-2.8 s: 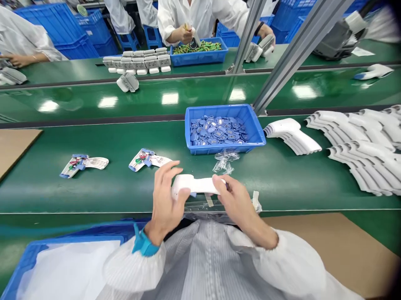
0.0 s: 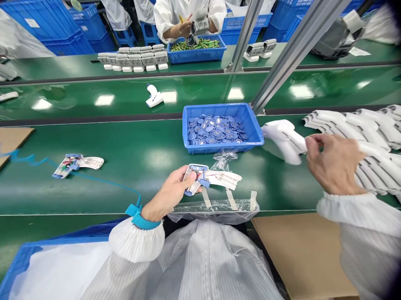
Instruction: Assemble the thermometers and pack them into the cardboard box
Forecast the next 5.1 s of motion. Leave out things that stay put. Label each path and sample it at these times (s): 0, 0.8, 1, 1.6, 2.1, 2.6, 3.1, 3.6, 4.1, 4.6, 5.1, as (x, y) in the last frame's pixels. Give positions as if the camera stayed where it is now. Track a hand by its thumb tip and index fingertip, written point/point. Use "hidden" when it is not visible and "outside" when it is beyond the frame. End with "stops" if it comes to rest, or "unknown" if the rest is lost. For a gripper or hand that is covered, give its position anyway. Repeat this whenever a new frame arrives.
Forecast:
white and blue thermometer body: (208, 178) (202, 175) (199, 174) (200, 183) (191, 186) (184, 193) (181, 184) (169, 174) (179, 161) (188, 167) (189, 185)
white thermometer half shell: (287, 139) (252, 166) (204, 180) (196, 185) hidden hidden hidden hidden hidden hidden hidden
left hand: (200, 171)/(203, 173) (191, 162)/(203, 169) (197, 169)/(203, 169) (192, 190)/(191, 172) (201, 197)/(189, 192) (197, 195)/(194, 189) (183, 192)/(175, 192) (168, 179)/(162, 176) (184, 166)/(183, 156) (190, 171)/(189, 165) (179, 165)/(174, 183)
right hand: (304, 138)/(299, 141) (261, 176)/(263, 169) (215, 179)/(213, 166) (198, 198)/(210, 200) (195, 181)/(192, 179) (184, 159)/(196, 185) (187, 150)/(191, 165) (198, 133)/(197, 130) (188, 150)/(184, 150) (194, 162)/(187, 163) (194, 189)/(192, 184)

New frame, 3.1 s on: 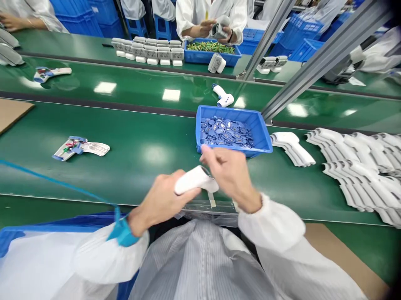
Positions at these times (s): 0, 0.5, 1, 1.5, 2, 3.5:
white and blue thermometer body: (195, 180) (184, 164) (217, 151) (226, 159) (218, 180) (270, 83)
clear plastic film scraps: (239, 161) (239, 161) (239, 161) (239, 161) (239, 161) (254, 163)
left hand: (196, 189)/(186, 188) (178, 174)/(172, 170) (202, 163)/(199, 153) (206, 168)/(204, 163) (194, 161)/(186, 179) (164, 65)/(155, 82)
right hand: (207, 147)/(206, 163) (210, 133)/(209, 130) (213, 147)/(204, 147) (215, 160)/(205, 160) (209, 187)/(206, 181) (247, 162)/(245, 160)

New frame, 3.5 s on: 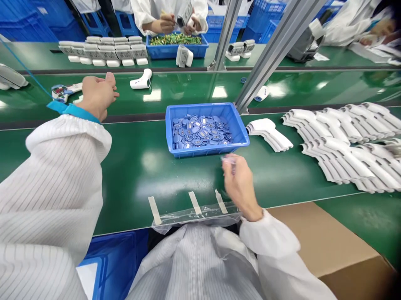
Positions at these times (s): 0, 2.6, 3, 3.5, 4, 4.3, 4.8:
white and blue thermometer body: (66, 90) (113, 168) (174, 185) (200, 198) (195, 196) (187, 197) (182, 192)
stack of white half shells: (269, 133) (269, 133) (269, 133) (267, 139) (270, 173) (270, 173) (260, 163)
left hand: (116, 66)/(110, 88) (106, 167)/(116, 172) (173, 188)/(168, 182) (197, 200)/(190, 189) (195, 198)/(197, 193) (190, 195)/(191, 193) (179, 184)/(180, 181)
right hand: (226, 160)/(225, 157) (238, 174)/(240, 178) (244, 186)/(238, 179) (264, 150)/(273, 147) (220, 191)/(216, 184) (206, 184)/(206, 191) (255, 170)/(264, 161)

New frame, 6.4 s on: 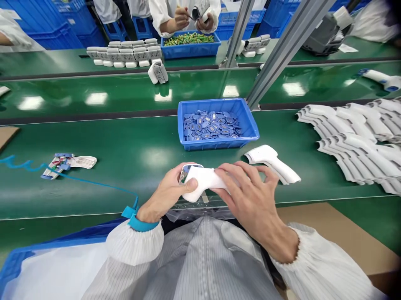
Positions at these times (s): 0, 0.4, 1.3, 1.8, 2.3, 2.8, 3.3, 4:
white and blue thermometer body: (191, 173) (201, 180) (185, 182) (192, 182) (192, 174) (168, 167) (178, 164) (184, 161)
left hand: (200, 177)/(201, 169) (202, 186)/(195, 166) (194, 187)/(192, 185) (193, 184)/(193, 181) (196, 181)/(193, 175) (160, 176)/(159, 165) (175, 147)/(179, 156) (191, 160)/(191, 152)
right hand: (215, 181)/(216, 172) (204, 193)/(209, 190) (167, 153)/(184, 174) (171, 157)/(185, 176) (181, 149)/(188, 169) (198, 127)/(197, 121) (188, 126)/(185, 126) (194, 152)/(188, 142)

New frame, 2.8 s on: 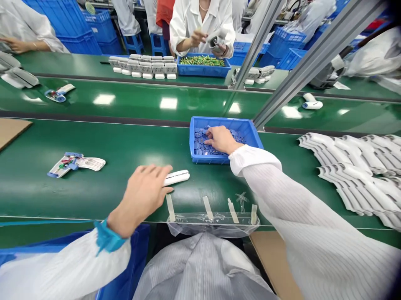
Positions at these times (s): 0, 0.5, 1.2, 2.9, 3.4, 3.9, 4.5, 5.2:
white and blue thermometer body: (175, 178) (192, 174) (208, 174) (179, 180) (216, 107) stops
white and blue thermometer body: (60, 92) (60, 92) (60, 92) (60, 92) (123, 82) (133, 86) (219, 188) (232, 193)
left hand: (169, 185)/(169, 174) (192, 161)/(192, 169) (206, 175)/(204, 167) (173, 153)/(171, 170) (133, 90)/(128, 96) (139, 89)/(137, 93) (203, 189)/(199, 188) (210, 189)/(209, 189)
right hand: (208, 142)/(207, 136) (206, 143)/(202, 142) (209, 168)/(204, 157) (182, 186)/(187, 191) unknown

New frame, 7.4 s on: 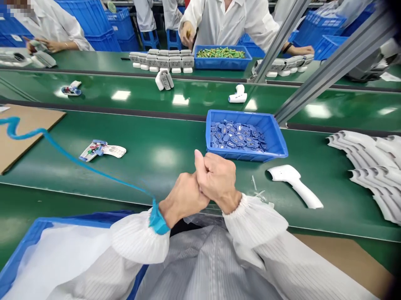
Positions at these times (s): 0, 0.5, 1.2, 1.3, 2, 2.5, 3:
white and blue thermometer body: (213, 181) (204, 173) (190, 154) (187, 150) (211, 163) (212, 177) (202, 178)
left hand: (205, 186)/(207, 186) (212, 182)/(210, 176) (186, 162)/(183, 159) (191, 158)/(188, 156) (212, 168)/(213, 160) (199, 159)/(191, 177) (180, 159)/(180, 175)
right hand: (195, 151)/(206, 174) (207, 148)/(207, 170) (218, 128)/(217, 128) (221, 127)/(216, 127) (218, 160)/(209, 153) (215, 180)/(211, 176) (200, 180)/(203, 192)

